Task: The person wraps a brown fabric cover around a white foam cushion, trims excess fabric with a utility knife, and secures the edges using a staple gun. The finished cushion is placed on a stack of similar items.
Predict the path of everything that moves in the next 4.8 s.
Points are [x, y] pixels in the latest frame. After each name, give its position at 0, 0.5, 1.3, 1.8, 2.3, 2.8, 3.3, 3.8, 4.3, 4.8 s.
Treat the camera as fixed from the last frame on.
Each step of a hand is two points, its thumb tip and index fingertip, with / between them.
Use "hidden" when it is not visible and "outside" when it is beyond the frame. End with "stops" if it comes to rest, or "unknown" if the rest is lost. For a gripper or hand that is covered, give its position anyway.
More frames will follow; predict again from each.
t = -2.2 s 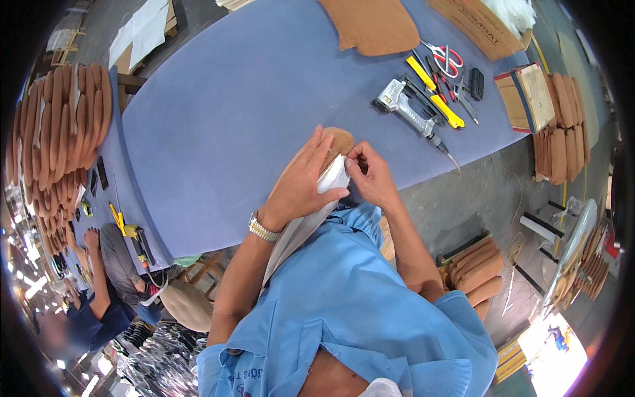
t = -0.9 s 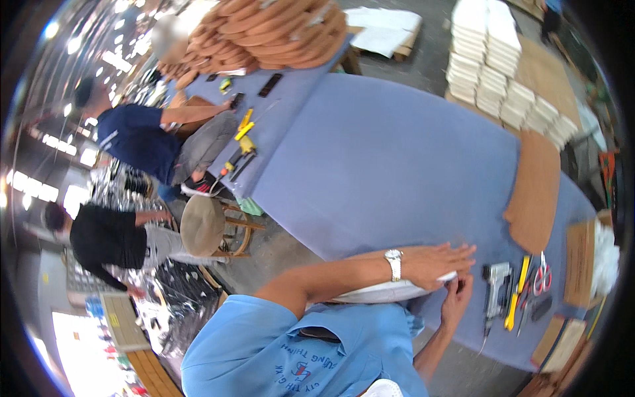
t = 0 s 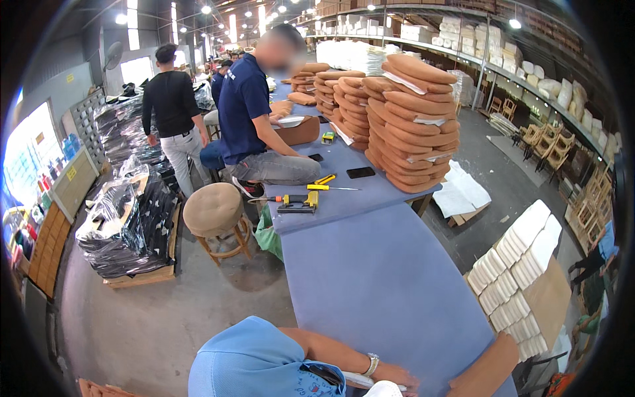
left hand: [398, 394]/[406, 390] outside/[409, 394] [403, 394]/[407, 393] [385, 388]/[413, 379] [386, 384]/[410, 378] [385, 382]/[410, 379] [383, 386]/[408, 380] [383, 389]/[411, 377] [375, 389]/[408, 374] [377, 390]/[401, 368]
right hand: [401, 391]/[398, 392] outside outside outside outside outside outside outside outside outside

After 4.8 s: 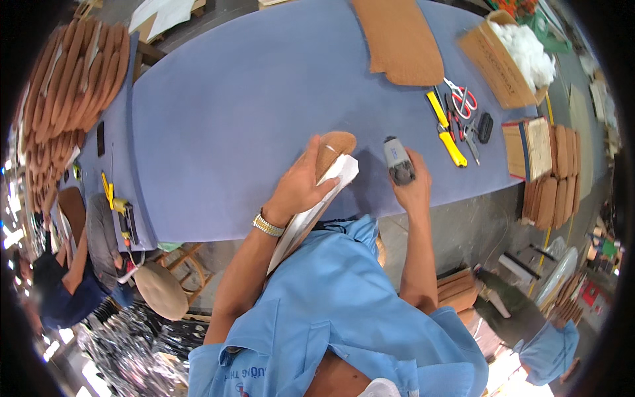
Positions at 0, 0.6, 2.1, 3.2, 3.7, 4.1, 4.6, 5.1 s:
brown fabric-covered cushion with white lining: [312, 200] [305, 208] [295, 209] [290, 177] [308, 173] [305, 165] [195, 177] [268, 175]
left hand: [335, 180]/[315, 136] [345, 183]/[320, 145] [229, 254]/[236, 241] [218, 215]/[233, 203] [230, 215]/[238, 206] [252, 216]/[249, 204] [216, 197]/[224, 174] [230, 220]/[238, 213]
right hand: [390, 172]/[401, 148] outside [376, 124]/[368, 118] [294, 210]/[284, 201] [376, 141]/[368, 136] [350, 132]/[360, 136] [219, 188]/[220, 190] [360, 186]/[361, 180]

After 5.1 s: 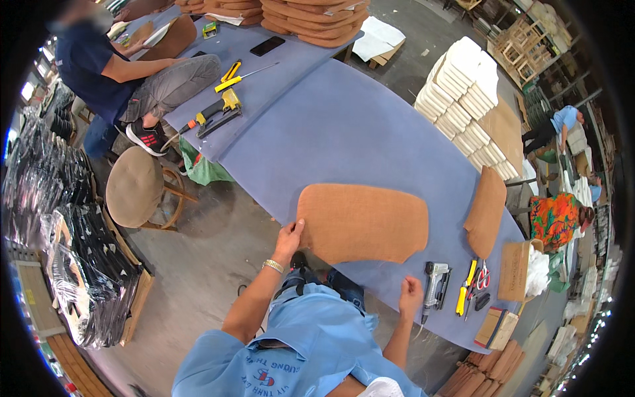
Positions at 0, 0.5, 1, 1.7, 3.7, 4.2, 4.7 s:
brown fabric-covered cushion with white lining: [363, 223] [361, 220] [359, 222] [369, 231] [369, 248] [369, 242] [378, 251]
left hand: [302, 220]/[304, 222] [301, 203]/[293, 197] [292, 210]/[284, 196] [311, 248]/[304, 231] [344, 245]/[338, 227] [342, 232]/[334, 225] [327, 246]/[325, 242]
right hand: [402, 281]/[405, 278] [418, 245]/[415, 242] [422, 243]/[423, 234] [426, 230]/[437, 221] [341, 223]/[350, 222] [346, 215]/[349, 213] [342, 240]/[347, 238]

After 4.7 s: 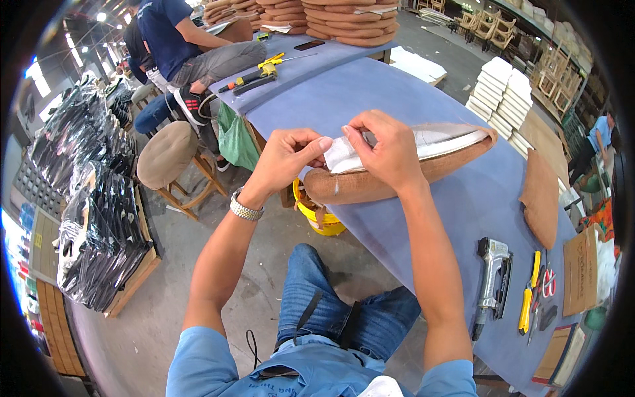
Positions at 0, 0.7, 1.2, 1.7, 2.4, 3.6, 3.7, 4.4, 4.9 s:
brown fabric-covered cushion with white lining: [402, 164] [409, 185] [406, 174] [406, 173] [402, 169] [404, 177] [403, 176] [402, 185] [401, 192]
left hand: [328, 142]/[330, 151] [332, 223]/[330, 188] [329, 208]/[320, 181] [329, 206]/[326, 190] [343, 205]/[343, 173] [332, 219]/[329, 189] [333, 218]/[329, 188] [353, 230]/[349, 190] [355, 241]/[348, 204]
right hand: [347, 130]/[355, 131] [355, 155]/[362, 156] [347, 144]/[355, 144] [345, 145]/[352, 145] [355, 139]/[361, 135] [341, 167]/[354, 165] [341, 169]/[354, 165] [370, 227]/[361, 213] [365, 240]/[366, 231]

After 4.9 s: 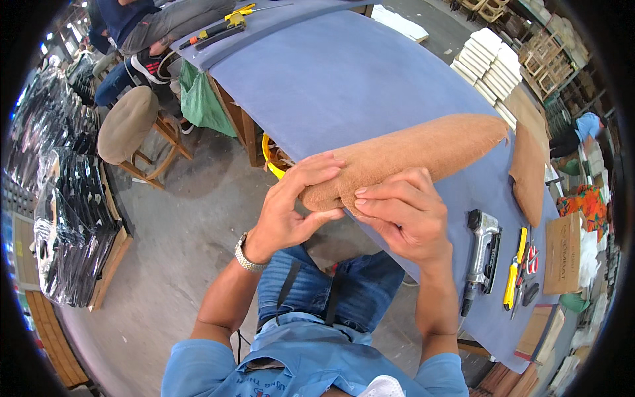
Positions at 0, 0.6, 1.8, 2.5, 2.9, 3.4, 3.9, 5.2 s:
brown fabric-covered cushion with white lining: [402, 159] [409, 153] [377, 106] [400, 129] [413, 140] [411, 152] [412, 150] [407, 143]
yellow utility knife: [510, 285] [510, 285] [510, 285] [520, 273] [507, 237] [398, 213] [396, 203] [383, 188]
left hand: [344, 216]/[336, 171] [335, 206]/[321, 166] [280, 142]/[282, 111] [315, 184]/[317, 140] [326, 193]/[332, 151] [328, 206]/[332, 163] [325, 201]/[329, 161] [322, 199]/[320, 151]
right hand: [358, 216]/[361, 206] [337, 153]/[349, 147] [410, 169]/[421, 158] [515, 277]/[519, 271] [494, 243]/[510, 209] [409, 221]/[384, 194] [397, 215]/[377, 192] [393, 202]/[364, 176]

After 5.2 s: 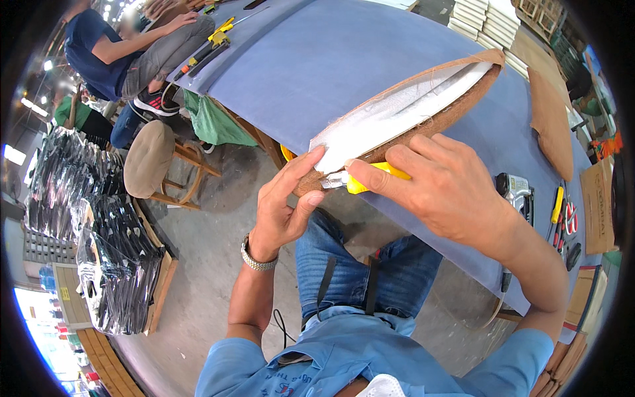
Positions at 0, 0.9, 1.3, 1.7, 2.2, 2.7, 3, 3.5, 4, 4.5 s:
brown fabric-covered cushion with white lining: [402, 119] [402, 117] [402, 114] [405, 118] [407, 118] [413, 113] [413, 103] [411, 106] stops
yellow utility knife: [373, 177] [385, 168] [380, 182] [380, 178] [401, 175] [435, 182] [473, 162] [467, 170] [442, 193] [399, 190]
left hand: [325, 196]/[316, 148] [322, 188]/[315, 145] [322, 188]/[315, 142] [327, 192]/[320, 148] [329, 193]/[321, 149] [331, 170]/[325, 137] [327, 150]/[318, 140] [317, 160]/[316, 145] [308, 155]/[315, 143] [314, 155]/[321, 142]
right hand: [399, 186]/[359, 166] [417, 173]/[379, 151] [400, 182]/[364, 161] [401, 186]/[366, 163] [427, 176]/[383, 155] [429, 162]/[390, 143] [422, 146]/[395, 119] [416, 152]/[389, 125] [409, 170]/[373, 154] [399, 173]/[359, 160]

